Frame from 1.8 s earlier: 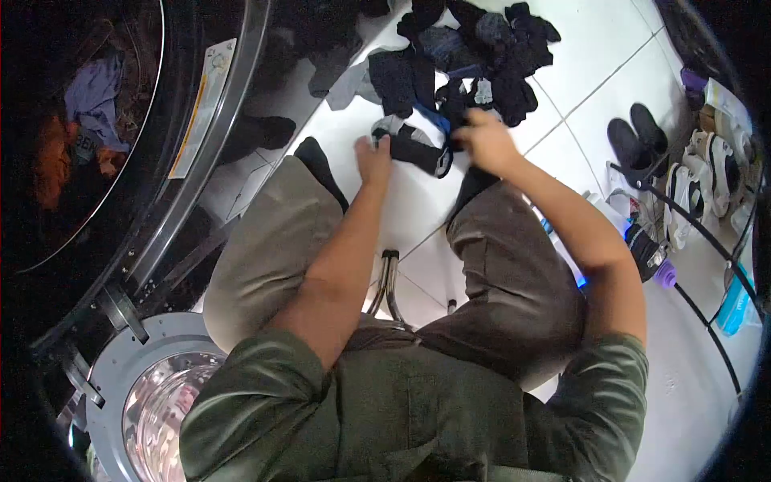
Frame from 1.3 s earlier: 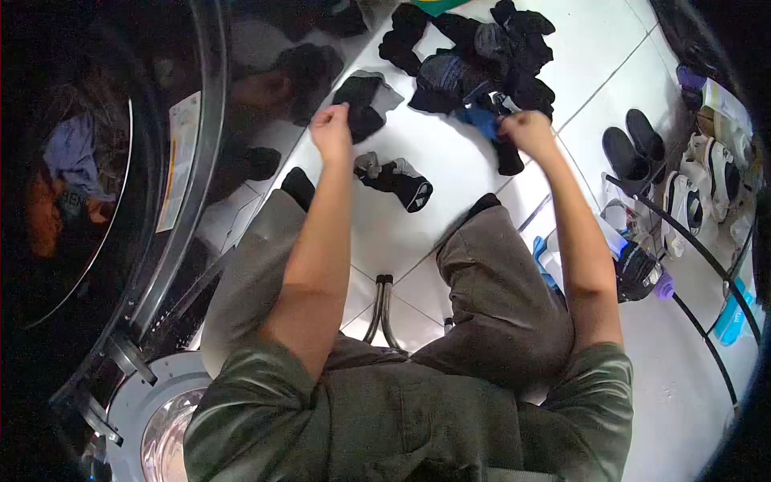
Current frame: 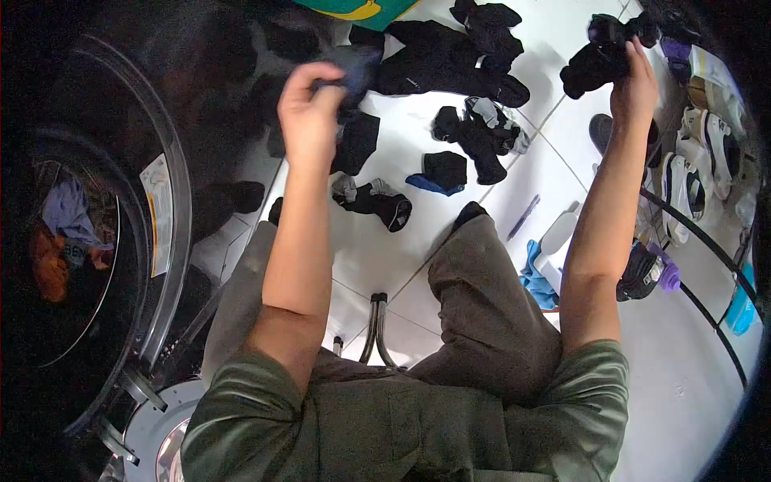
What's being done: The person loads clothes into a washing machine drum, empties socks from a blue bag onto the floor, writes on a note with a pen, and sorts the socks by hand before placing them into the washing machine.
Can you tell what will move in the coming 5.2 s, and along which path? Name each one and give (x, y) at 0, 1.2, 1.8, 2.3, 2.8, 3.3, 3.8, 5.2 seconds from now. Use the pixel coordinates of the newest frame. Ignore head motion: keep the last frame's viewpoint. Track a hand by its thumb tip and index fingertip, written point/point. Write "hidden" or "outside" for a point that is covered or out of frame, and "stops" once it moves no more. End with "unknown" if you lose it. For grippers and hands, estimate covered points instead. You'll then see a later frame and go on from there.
plain gray sock: hidden (348, 114) (287, 192) (275, 212) stops
black and gray patterned sock: (373, 201) (373, 201) (386, 188) (328, 192) (339, 237) stops
black and gray patterned sock: (496, 123) (496, 123) (496, 123) (503, 132) (313, 193) (296, 196) stops
navy striped sock: (347, 72) (440, 100) (440, 100) (440, 100) (440, 100) (440, 100) (387, 134) (377, 124)
black sock: (599, 60) (543, 55) stops
left hand: (341, 85)/(337, 65) (338, 134)/(325, 115) (296, 208)/(266, 205) (321, 179)/(331, 181) (330, 212)/(329, 197) (329, 187)/(317, 184) (390, 148)/(387, 133) (375, 140)/(383, 116)
right hand: (628, 47)/(625, 34) (398, 177)/(396, 171) (430, 209)/(424, 202) (523, 132)/(524, 133) (381, 227)/(378, 220) (484, 107)/(485, 101) (487, 67)/(490, 55) (530, 45)/(512, 40)

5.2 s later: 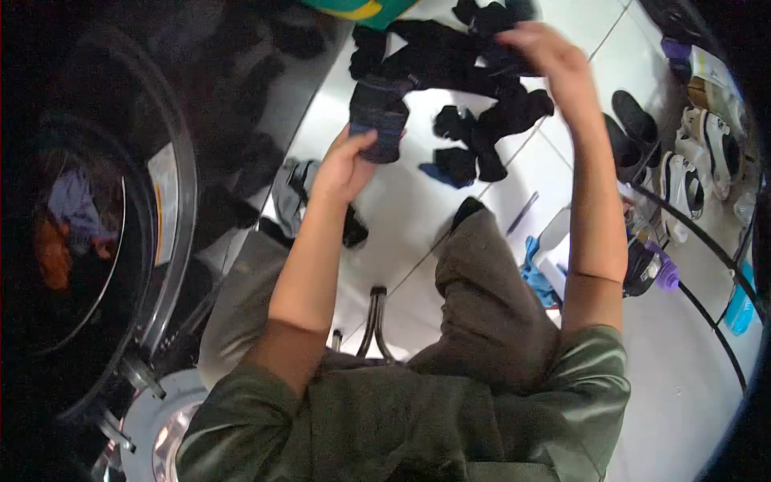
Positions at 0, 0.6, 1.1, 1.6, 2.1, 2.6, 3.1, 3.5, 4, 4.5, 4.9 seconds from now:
navy striped sock: (378, 118) (300, 165) (323, 149) (319, 142) (319, 142) (319, 142) (319, 142) hidden hidden hidden hidden
navy striped sock: hidden (251, 184) (299, 159) (304, 162) stops
black sock: hidden (396, 116) (411, 114) (482, 122) (417, 113) (383, 115) (360, 117) (372, 203) (374, 176) stops
black sock with small lettering: (367, 52) (367, 52) (367, 52) (367, 52) (367, 52) (367, 52) (367, 52) (367, 52) (367, 52) (374, 55) (373, 100)
long black sock: hidden hidden hidden hidden (447, 75) (447, 75) (447, 75) (447, 75) (447, 75) (461, 73) (493, 125)
black sock with small lettering: hidden (417, 64) (417, 64) (417, 64) (417, 64) (417, 64) (392, 66) (316, 142) stops
left hand: (375, 133)/(384, 111) (287, 184)/(281, 167) (310, 175)/(297, 175) (379, 135)/(372, 117) (408, 106)/(428, 109) (367, 118)/(379, 105) (349, 129)/(353, 113) (346, 162)/(337, 149) (367, 115)/(357, 103) (371, 65)/(367, 62) (355, 98)/(359, 84)
right hand: (524, 41)/(507, 38) (416, 146)/(406, 140) (443, 130)/(439, 121) (515, 114)/(523, 104) (420, 162)/(416, 151) (423, 116)/(427, 106) (414, 84)/(412, 76) (361, 197)/(347, 179) (513, 111)/(512, 102) (520, 78)/(514, 70) (489, 88)/(474, 72)

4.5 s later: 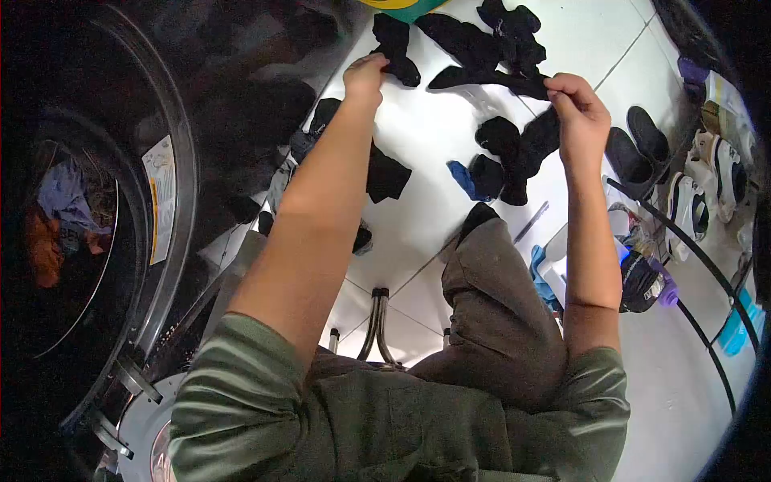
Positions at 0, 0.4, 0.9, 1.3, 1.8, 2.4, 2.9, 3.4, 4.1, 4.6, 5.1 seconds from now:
plain gray sock: (280, 203) (280, 203) (280, 203) (280, 203) (280, 203) (284, 190) (273, 209) (276, 218) stops
black and gray patterned sock: (361, 237) (361, 237) (361, 237) (361, 237) (361, 237) (361, 237) (361, 237) (329, 229) (322, 218) stops
black sock with small lettering: (394, 49) (396, 99) (329, 138) hidden hidden hidden hidden hidden hidden hidden hidden
long black sock: (492, 80) (523, 140) (407, 136) (349, 136) (376, 116) (376, 116) (376, 116) (376, 116) (376, 116) (392, 111) (393, 124)
black sock with small lettering: (325, 117) (325, 117) (325, 117) (325, 117) (325, 117) (325, 117) (325, 117) (325, 117) (321, 145) (351, 136) (335, 136)
left hand: (390, 60)/(386, 56) (376, 95)/(381, 80) (348, 180)/(342, 139) (363, 156)/(353, 130) (395, 218)/(379, 198) (295, 205)/(273, 191) (289, 226)/(268, 226) (347, 220)/(324, 209) (373, 172)/(351, 152) (386, 177)/(378, 148) (389, 187)/(390, 159)
right hand: (553, 93)/(549, 84) (527, 103)/(512, 83) (461, 109)/(465, 97) (372, 176)/(374, 127) (512, 164)/(514, 147) (479, 180)/(476, 155) (478, 182)/(476, 159) (475, 184)/(469, 161) unknown

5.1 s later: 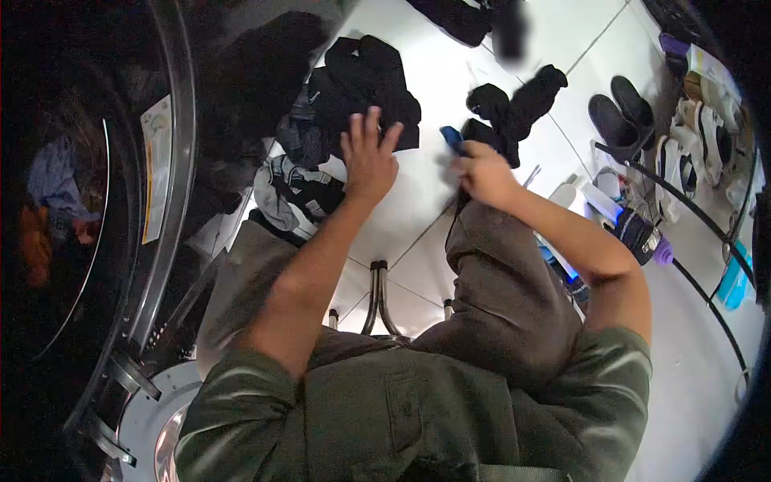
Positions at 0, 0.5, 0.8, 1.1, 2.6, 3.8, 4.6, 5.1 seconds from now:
black sock: (495, 114) (495, 114) (495, 114) (503, 113) (397, 91) hidden hidden hidden
black sock: (536, 96) (543, 96) (518, 103) (456, 99) (375, 62) hidden hidden hidden
long black sock with small logo: (509, 32) (509, 32) (509, 32) (509, 32) (512, 25) (465, 80) (474, 112) (474, 112)
long black sock with small logo: (455, 17) (455, 17) (455, 17) (455, 17) (455, 17) (455, 17) (445, 58) (463, 89)
left hand: (386, 151)/(386, 122) (442, 147)/(443, 117) (517, 127)/(510, 106) (462, 105)/(462, 90) (408, 116)/(397, 95) (387, 53)/(373, 41) (415, 31)/(437, 34) (397, 50)/(409, 48)
right hand: (464, 175)/(456, 161) (537, 111)/(543, 109) (560, 83)/(541, 84) (515, 110)/(520, 106) (505, 63)/(507, 51) (535, 116)/(542, 112) (494, 88)/(487, 78) (532, 141)/(531, 125)

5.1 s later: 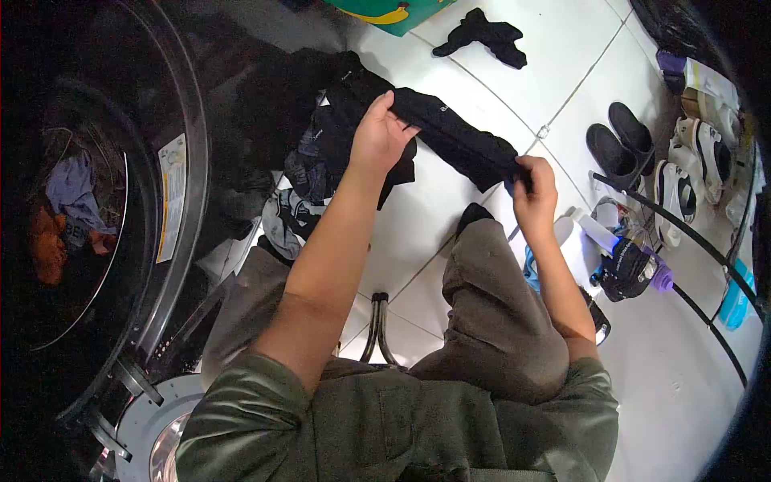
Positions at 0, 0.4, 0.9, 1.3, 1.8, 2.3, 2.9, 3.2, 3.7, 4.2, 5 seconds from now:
long black sock with small logo: (455, 130) (464, 148) stops
black sock with gray print: (463, 33) (463, 33) (435, 64) (437, 83) (449, 97) (443, 107) (438, 105) (439, 127) (437, 115) (439, 134) (459, 157)
black sock with gray print: (504, 43) (504, 43) (504, 43) (481, 47) (499, 90) (480, 114) (498, 113) (494, 85) stops
left hand: (392, 94)/(404, 92) (423, 146)/(427, 125) (421, 86)/(427, 86) (408, 83)/(418, 88) (430, 109)/(433, 93) (451, 133)/(427, 107) (434, 127)/(404, 99) (417, 124)/(406, 112) (433, 144)/(422, 104) (416, 144)/(419, 128) (437, 157)/(452, 144)
right hand: (522, 180)/(520, 165) (492, 107)/(492, 93) (451, 76)/(447, 73) (499, 62)/(498, 52) (510, 111)/(487, 100) (495, 115)/(467, 123) (517, 113)/(488, 110) (463, 151)/(463, 124) (439, 149)/(444, 129) (458, 124)/(455, 122) (470, 142)/(470, 118)

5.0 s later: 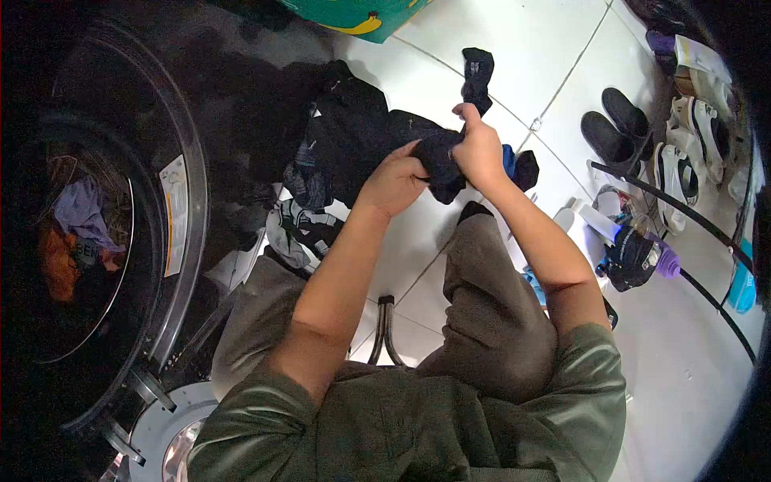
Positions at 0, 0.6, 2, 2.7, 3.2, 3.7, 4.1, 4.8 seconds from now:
long black sock with small logo: (440, 177) (440, 177) (440, 177) (440, 177) (440, 177) (407, 144) (344, 121) hidden
black sock with gray print: (438, 157) (442, 153) (372, 152) (383, 195) (377, 202) (303, 239) (297, 246) (311, 235)
black sock with gray print: (477, 78) (477, 78) (477, 78) (475, 82) (427, 106) (417, 149) (338, 126) (350, 89)
left hand: (424, 158)/(438, 145) (423, 107)/(430, 124) (292, 130)/(297, 125) (380, 194)/(388, 190) (369, 201)/(381, 194) (306, 235)/(305, 225) (285, 232)/(290, 224) (294, 220)/(295, 211)
right hand: (459, 141)/(456, 117) (462, 173)/(428, 139) (430, 165)/(439, 174) (475, 105)/(478, 97) (436, 145)/(433, 137) (424, 180)/(432, 172) (346, 148)/(368, 134) (368, 109)/(378, 102)

